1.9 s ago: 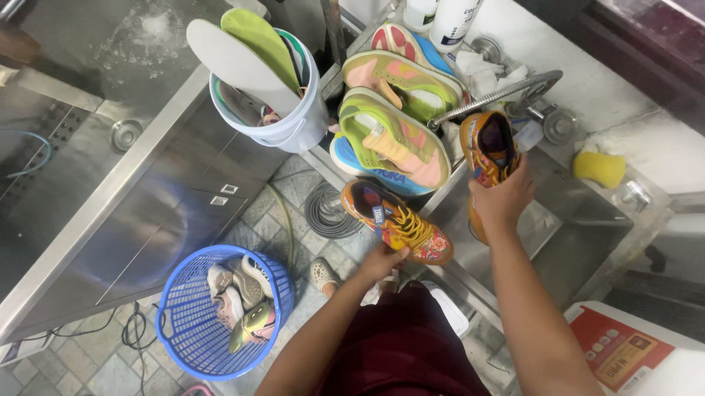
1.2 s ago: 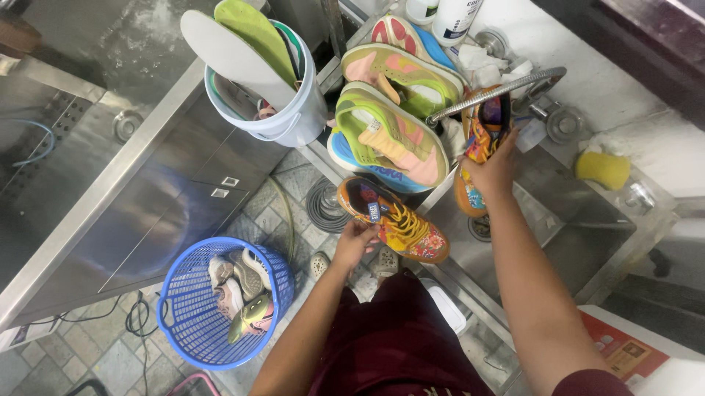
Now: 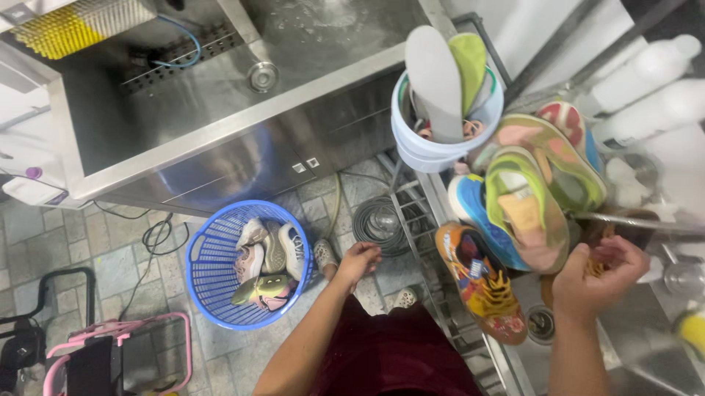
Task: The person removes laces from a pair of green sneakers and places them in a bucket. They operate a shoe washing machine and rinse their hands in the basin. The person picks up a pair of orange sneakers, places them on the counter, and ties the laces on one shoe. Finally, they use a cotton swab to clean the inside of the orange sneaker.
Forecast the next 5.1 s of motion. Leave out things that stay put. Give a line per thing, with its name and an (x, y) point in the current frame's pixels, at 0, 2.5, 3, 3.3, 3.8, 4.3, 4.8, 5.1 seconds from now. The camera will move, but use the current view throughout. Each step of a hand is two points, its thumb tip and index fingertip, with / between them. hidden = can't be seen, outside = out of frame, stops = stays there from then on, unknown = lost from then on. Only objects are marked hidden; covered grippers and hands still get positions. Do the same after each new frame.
left hand: (377, 250)/(377, 247) (234, 94)/(233, 95) (225, 95)/(226, 96) (201, 119)/(202, 121) (191, 131)/(192, 132) (201, 120)/(203, 119) (276, 118)/(280, 114) (255, 131)/(257, 127)

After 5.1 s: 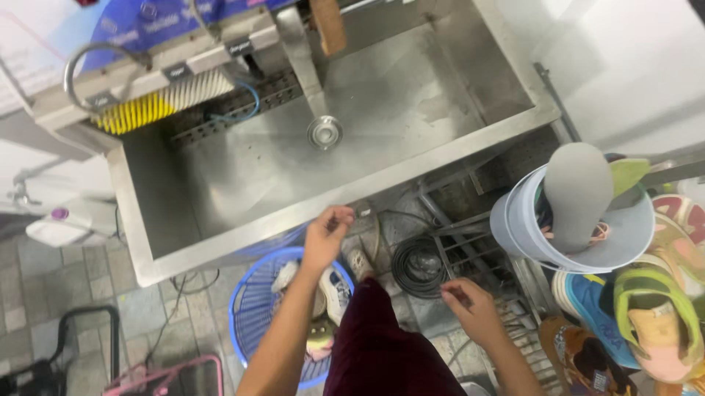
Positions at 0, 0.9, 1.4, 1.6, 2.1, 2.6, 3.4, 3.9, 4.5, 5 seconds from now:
blue hose with black nozzle: (251, 110) (224, 134) (207, 150) (216, 158) (235, 138) stops
left hand: (348, 216)/(349, 210) (222, 110)/(228, 104) (226, 142)/(223, 145) (230, 158)/(231, 162) (299, 160)/(293, 158) (333, 153)/(326, 150) (451, 243)/(445, 233) (402, 236)/(397, 225) (214, 88)/(189, 42) (198, 28)/outside
right hand: (445, 289)/(444, 282) (351, 159)/(348, 153) (348, 161)/(347, 155) (346, 161)/(346, 155) (350, 151)/(347, 142) (431, 256)/(431, 245) (513, 358)/(515, 352) (473, 330)/(479, 314) (452, 287)/(451, 278) (418, 267)/(423, 261)

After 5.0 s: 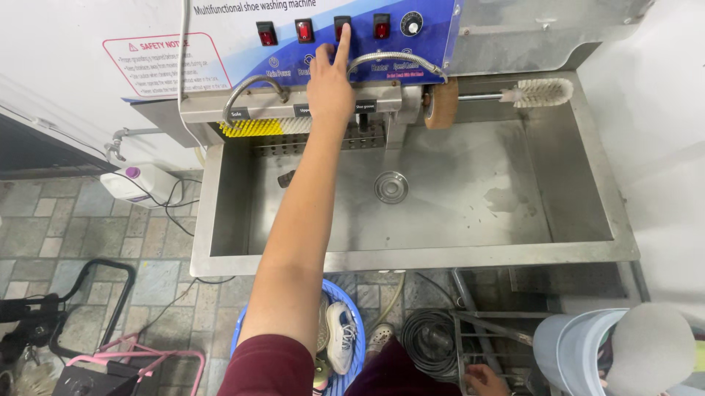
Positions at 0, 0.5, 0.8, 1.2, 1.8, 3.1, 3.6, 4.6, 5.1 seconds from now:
left hand: (335, 84)/(346, 24) (351, 48)/(384, 17) (346, 45)/(383, 15) (314, 49)/(340, 11) (292, 72)/(270, 30) (367, 189)/(365, 166) (312, 89)/(309, 38) (416, 202)/(421, 175) outside
right hand: (445, 354)/(450, 348) (448, 353)/(452, 346) (450, 364)/(453, 361) (446, 372)/(454, 369) (435, 375)/(442, 373) outside (439, 382)/(448, 371) outside outside

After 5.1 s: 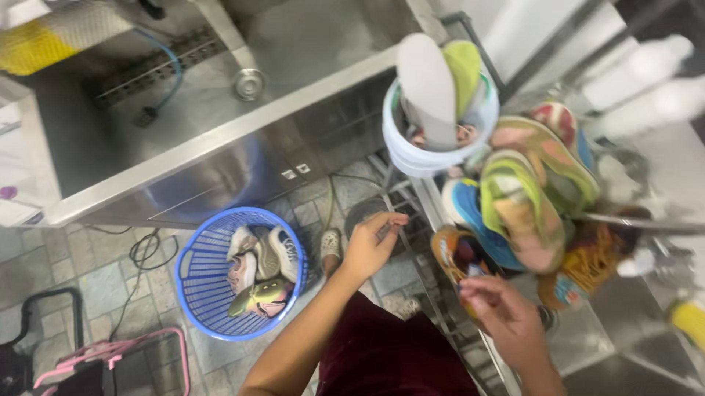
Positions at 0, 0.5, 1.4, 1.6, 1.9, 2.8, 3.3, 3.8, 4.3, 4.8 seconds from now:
orange patterned sneaker with red floral toe: (463, 264) (466, 278) (463, 273) (460, 274) (459, 272) (466, 275) (469, 274) (469, 277) (473, 286) (475, 287)
left hand: (394, 227)/(401, 216) (480, 293)/(487, 279) (460, 286)/(464, 278) (463, 289)/(471, 280) (469, 290)/(475, 281) (458, 285)/(462, 269) (459, 281)/(461, 268) (457, 282)/(461, 269) (459, 282)/(460, 268) (484, 284)/(471, 270)
right hand: (475, 297)/(468, 281) (504, 310)/(513, 295) (473, 293)/(482, 276) (468, 294)/(479, 277) (468, 290)/(478, 276) (463, 288)/(467, 282) (461, 287)/(466, 288) (462, 288)/(472, 290) (472, 293)/(476, 297) (499, 286)/(500, 280)

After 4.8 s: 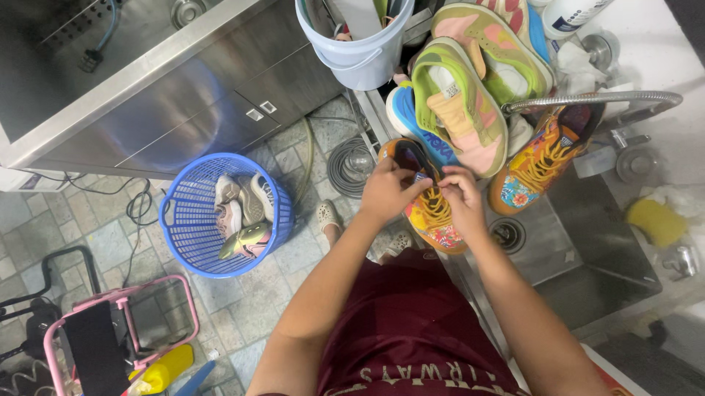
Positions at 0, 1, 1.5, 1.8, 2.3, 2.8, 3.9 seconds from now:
orange patterned sneaker with red floral toe: (424, 198) (416, 192) (415, 192) (418, 191) (417, 190) (417, 189) (413, 184)
small blue shoe tag: hidden hidden hidden hidden hidden (375, 211) (459, 241)
left hand: (424, 187)/(413, 176) (390, 186)/(396, 181) (409, 199)/(402, 189) (405, 200)/(400, 194) (397, 204)/(392, 200) (377, 211)/(375, 205) (449, 223)/(455, 221)
right hand: (444, 191)/(443, 185) (409, 200)/(412, 191) (411, 195)/(411, 189) (412, 199)/(409, 190) (411, 198)/(410, 189) (410, 197)/(411, 190) (448, 247)/(466, 235)

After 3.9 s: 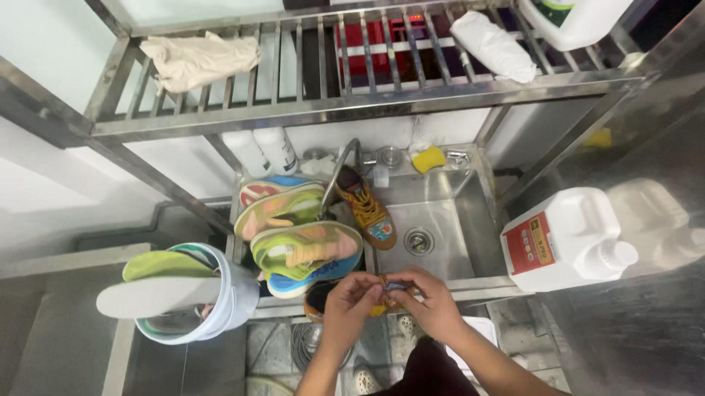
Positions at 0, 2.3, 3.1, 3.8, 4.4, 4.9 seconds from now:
orange patterned sneaker with red floral toe: (336, 299) (336, 299) (358, 292) (360, 290) (363, 292) (369, 305)
left hand: (376, 288)/(377, 283) (270, 340)/(270, 333) (364, 305)/(349, 292) (361, 299)/(353, 299) (359, 298)/(353, 301) (331, 323)/(330, 326)
right hand: (394, 295)/(389, 280) outside (364, 284)/(347, 284) (369, 301)/(340, 274) (378, 304)/(344, 272) (358, 274)/(344, 299)

